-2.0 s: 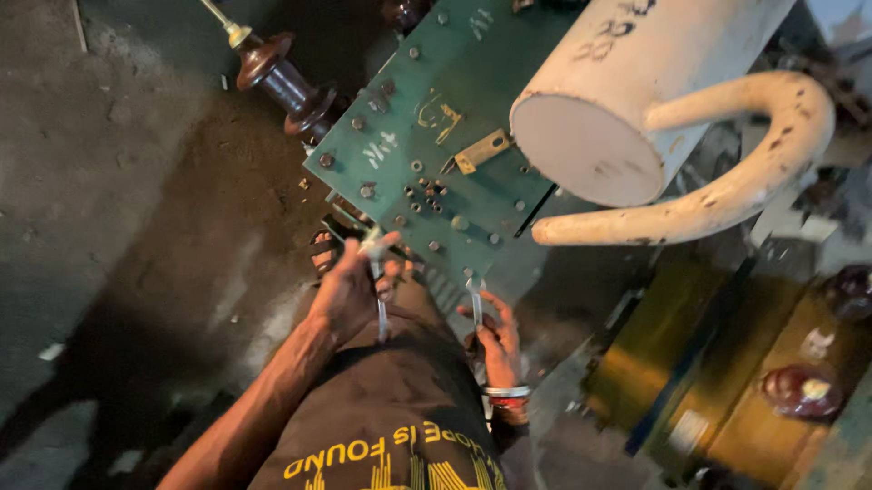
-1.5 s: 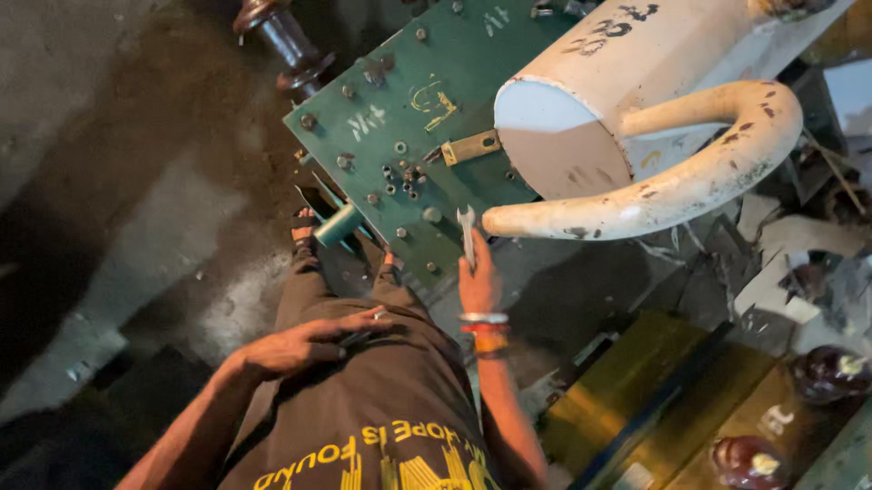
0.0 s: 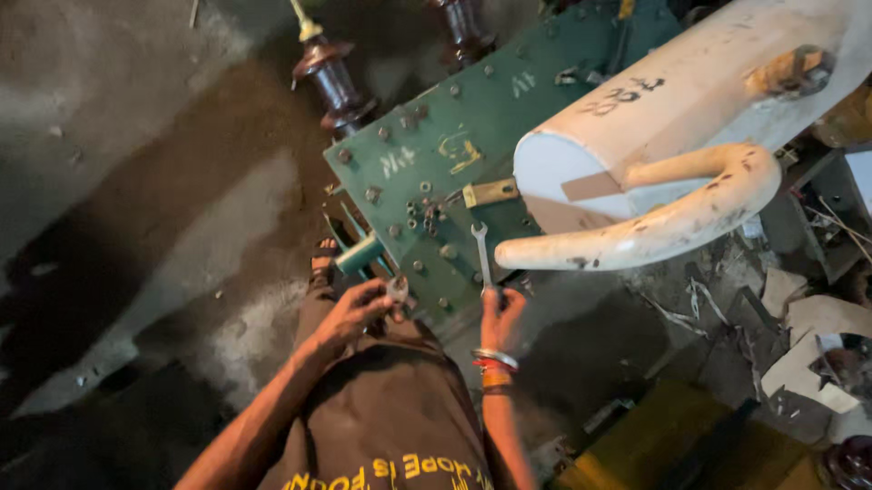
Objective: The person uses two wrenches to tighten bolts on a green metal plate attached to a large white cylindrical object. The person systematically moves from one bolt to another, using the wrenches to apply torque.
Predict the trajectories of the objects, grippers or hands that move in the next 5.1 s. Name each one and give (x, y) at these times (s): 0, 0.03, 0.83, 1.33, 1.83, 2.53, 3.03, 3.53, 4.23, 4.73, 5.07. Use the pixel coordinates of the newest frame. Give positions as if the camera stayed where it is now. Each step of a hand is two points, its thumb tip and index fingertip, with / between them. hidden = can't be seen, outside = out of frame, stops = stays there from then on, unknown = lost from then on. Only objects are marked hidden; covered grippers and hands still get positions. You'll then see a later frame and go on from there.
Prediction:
silver open-ended wrench: (485, 261) (485, 262) (477, 306) (477, 292) (448, 323) (460, 319) (468, 291) (432, 323) (437, 265) (456, 301) (431, 316)
silver open-ended wrench: (395, 293) (396, 297) (400, 312) (401, 318) (415, 316) (408, 320) (403, 320) (417, 328) stops
hex-head bolt: (444, 302) (444, 302) (444, 302) (442, 285) (441, 292) (438, 285) (441, 284) (434, 291) (428, 290) stops
left hand: (391, 292)/(401, 289) (392, 297)/(403, 289) (421, 298)/(428, 286) (422, 288)/(428, 288) (421, 294)/(433, 286) (420, 288)/(430, 281) (419, 287)/(429, 282) (419, 303)/(430, 286) (417, 303)/(428, 285) (422, 293)/(428, 284) (402, 300)/(422, 282)
right hand: (492, 287)/(505, 289) (488, 283)/(504, 286) (491, 323)/(497, 338) (494, 301)/(502, 311) (444, 339)/(443, 353) (462, 334)/(458, 334) (474, 290)/(484, 292) (419, 371)/(419, 359) (438, 223)/(452, 219) (472, 305)/(474, 305) (426, 360)/(422, 336)

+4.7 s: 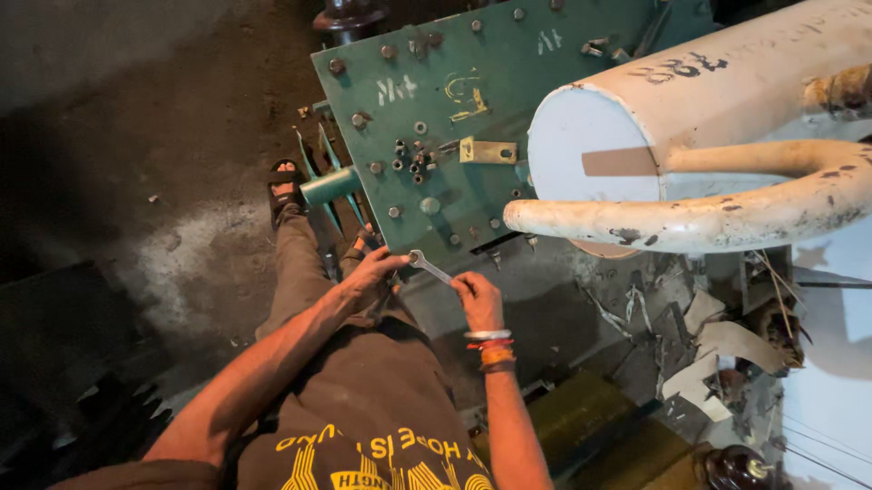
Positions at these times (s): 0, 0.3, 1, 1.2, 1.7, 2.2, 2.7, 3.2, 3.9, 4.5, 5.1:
silver open-ended wrench: (441, 275) (415, 287) (467, 223) (454, 278) (414, 298) (429, 297) (452, 307) (456, 303) (464, 294) (457, 281) (452, 276)
silver open-ended wrench: (388, 290) (391, 295) (393, 295) (392, 293) (392, 293) (393, 295) (395, 293) (393, 291) (379, 286) (375, 297) (370, 286)
left hand: (407, 259)/(414, 251) (383, 263)/(409, 247) (398, 266)/(415, 251) (402, 265)/(418, 252) (392, 260)/(400, 236) (402, 264)/(421, 247) (401, 270)/(419, 244) (402, 263)/(419, 247) (401, 255)/(409, 245) (381, 285)/(398, 256) (384, 276)/(392, 259)
right hand: (458, 283)/(460, 284) (400, 332)/(402, 306) (464, 211)/(455, 212) (459, 287)/(455, 295) (415, 288)/(401, 303) (430, 295)/(411, 299) (453, 309)/(432, 298) (457, 308)/(438, 293) (462, 307)/(460, 292) (462, 288)/(461, 272) (459, 282)/(456, 269)

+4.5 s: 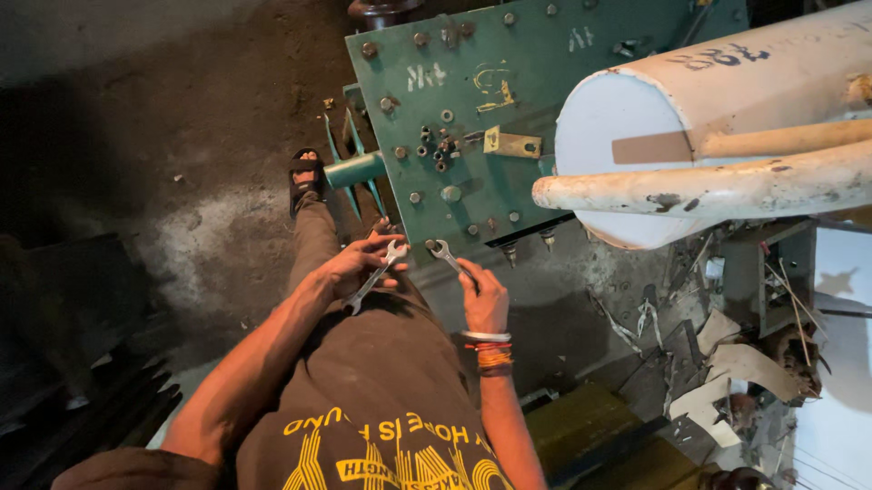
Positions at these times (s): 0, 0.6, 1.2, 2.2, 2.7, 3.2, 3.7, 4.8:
silver open-ended wrench: (458, 267) (453, 260) (449, 259) (425, 276) (396, 269) (390, 270) (450, 262) (398, 263)
silver open-ended wrench: (375, 278) (371, 269) (365, 277) (372, 271) (374, 278) (381, 274) (390, 269) hidden
left hand: (382, 266)/(401, 239) (386, 260)/(395, 244) (398, 248)/(409, 247) (400, 237)/(412, 236) (401, 242)/(413, 237) (396, 239)/(414, 231) (390, 243)/(412, 236) (384, 240)/(392, 206)
right hand: (462, 274)/(462, 257) (459, 267)/(458, 254) (451, 260)/(458, 259) (428, 267)/(420, 282) (398, 271)/(385, 269) (392, 266)/(380, 282) (450, 266)/(447, 282) (403, 267)/(387, 273)

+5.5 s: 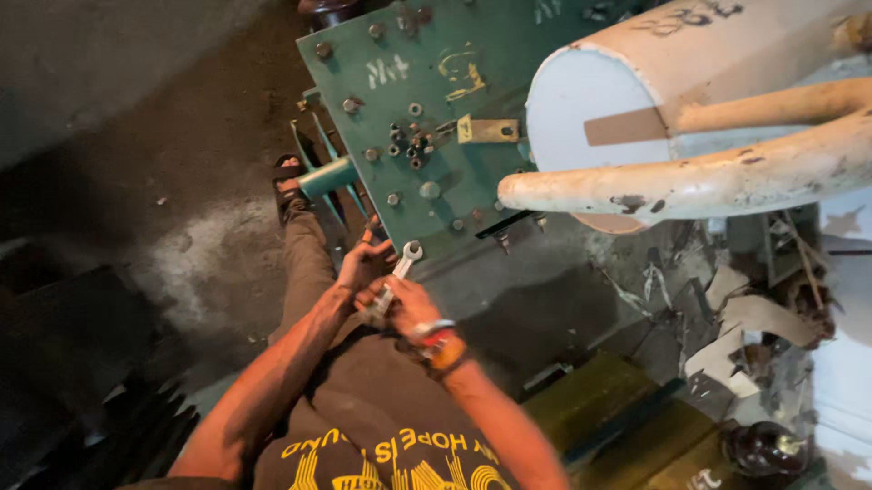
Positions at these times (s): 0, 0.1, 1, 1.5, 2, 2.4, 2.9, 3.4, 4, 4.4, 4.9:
silver open-ended wrench: (394, 280) (420, 287) (384, 288) (437, 278) (441, 278) (417, 290) (407, 277) (423, 272) (424, 275) (406, 268) (425, 268)
left hand: (373, 253)/(376, 221) (372, 251)/(377, 217) (380, 249)/(384, 224) (389, 265)/(410, 242) (390, 263)/(410, 245) (381, 257)/(397, 242) (377, 250)/(391, 243) (385, 243)/(392, 243) (394, 228)/(394, 215) (393, 235)/(395, 218) (391, 231)/(403, 224)
right hand: (391, 286)/(378, 300) (419, 285)/(409, 302) (384, 291)/(372, 303) (438, 281)/(436, 300) (442, 284)/(437, 300) (414, 293)/(405, 310) (399, 286)/(387, 300) (421, 271)/(415, 294) (426, 272)/(419, 291) (408, 280)/(398, 295) (419, 263)/(423, 274)

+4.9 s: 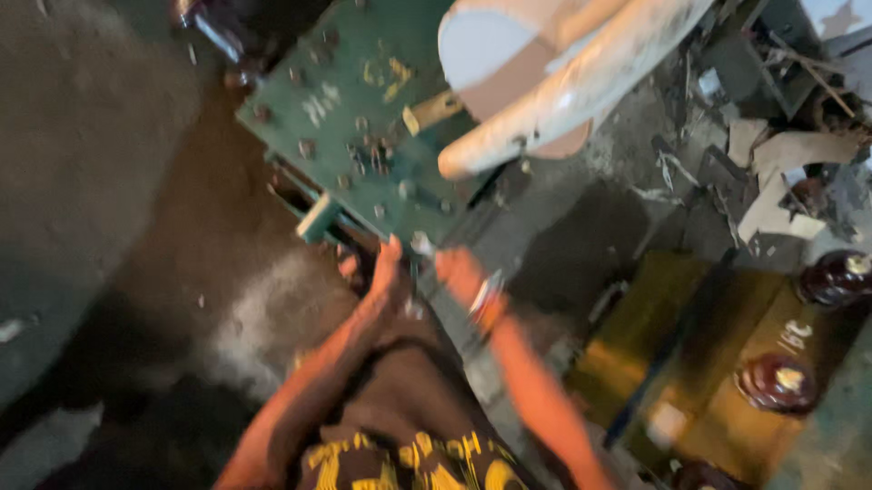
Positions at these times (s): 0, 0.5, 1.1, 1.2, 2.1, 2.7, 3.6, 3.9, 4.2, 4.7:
silver open-ended wrench: (437, 255) (439, 240) (426, 262) (435, 265) (437, 247) (431, 256) (423, 312) (417, 292) (410, 274) (447, 242)
silver open-ended wrench: (413, 289) (409, 287) (409, 280) (409, 286) (412, 281) (409, 280) (404, 304) (406, 297) (409, 289) (414, 276)
left hand: (391, 237)/(400, 225) (387, 234)/(403, 231) (392, 234)/(398, 225) (388, 231)/(403, 227) (389, 232)/(407, 230) (409, 237)/(411, 231) (394, 248)/(401, 250) (394, 242)/(404, 245) (392, 230)/(403, 229) (395, 214)/(420, 224)
right hand: (429, 253)/(439, 260) (443, 243)/(452, 247) (425, 274)/(421, 287) (432, 264)/(436, 285) (437, 246)/(444, 251) (428, 274)/(430, 279) (409, 293)/(402, 300) (404, 288)/(394, 297) (398, 289)/(389, 296) (450, 246)/(461, 264)

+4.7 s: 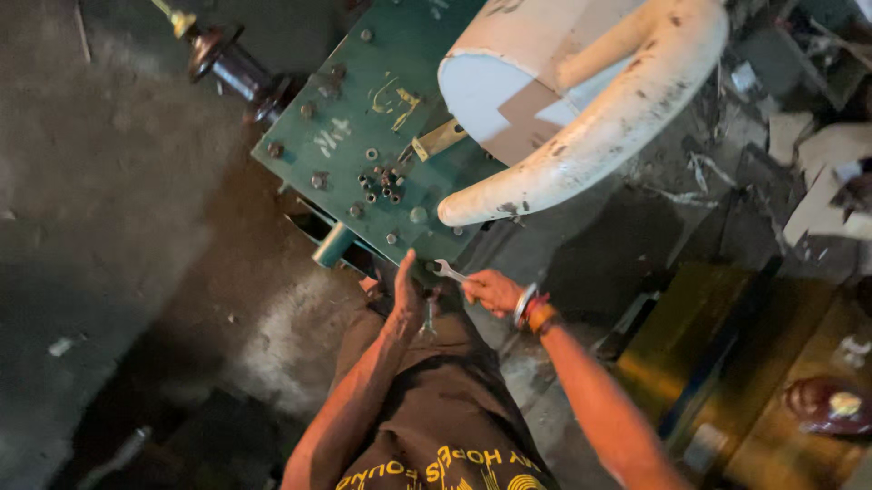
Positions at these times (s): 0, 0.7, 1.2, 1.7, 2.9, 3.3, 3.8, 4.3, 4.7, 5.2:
silver open-ended wrench: (461, 278) (443, 284) (446, 274) (425, 281) (527, 246) (454, 259) (398, 253) (395, 256) (334, 272) (411, 215)
silver open-ended wrench: (428, 313) (432, 311) (437, 309) hidden (408, 315) (382, 305) (355, 281) (384, 286) stops
hex-head bolt: (436, 267) (423, 270) (429, 259) (413, 262) (431, 270) stops
left hand: (408, 252)/(433, 260) (425, 287)/(432, 276) (431, 286)/(430, 264) (440, 283)/(451, 274) (415, 324)/(407, 288) (383, 284)/(381, 260) (368, 262)/(379, 246) (389, 246)/(398, 234) (397, 242)/(404, 231) (388, 244)/(398, 233)
right hand: (464, 282)/(475, 299) (454, 309)/(441, 312) (445, 300)/(436, 295) (425, 308)/(411, 297) (535, 259)/(527, 258) (463, 266)/(458, 258) (395, 257)/(406, 260) (387, 252)/(407, 247) (310, 310)/(312, 291) (414, 190)/(430, 182)

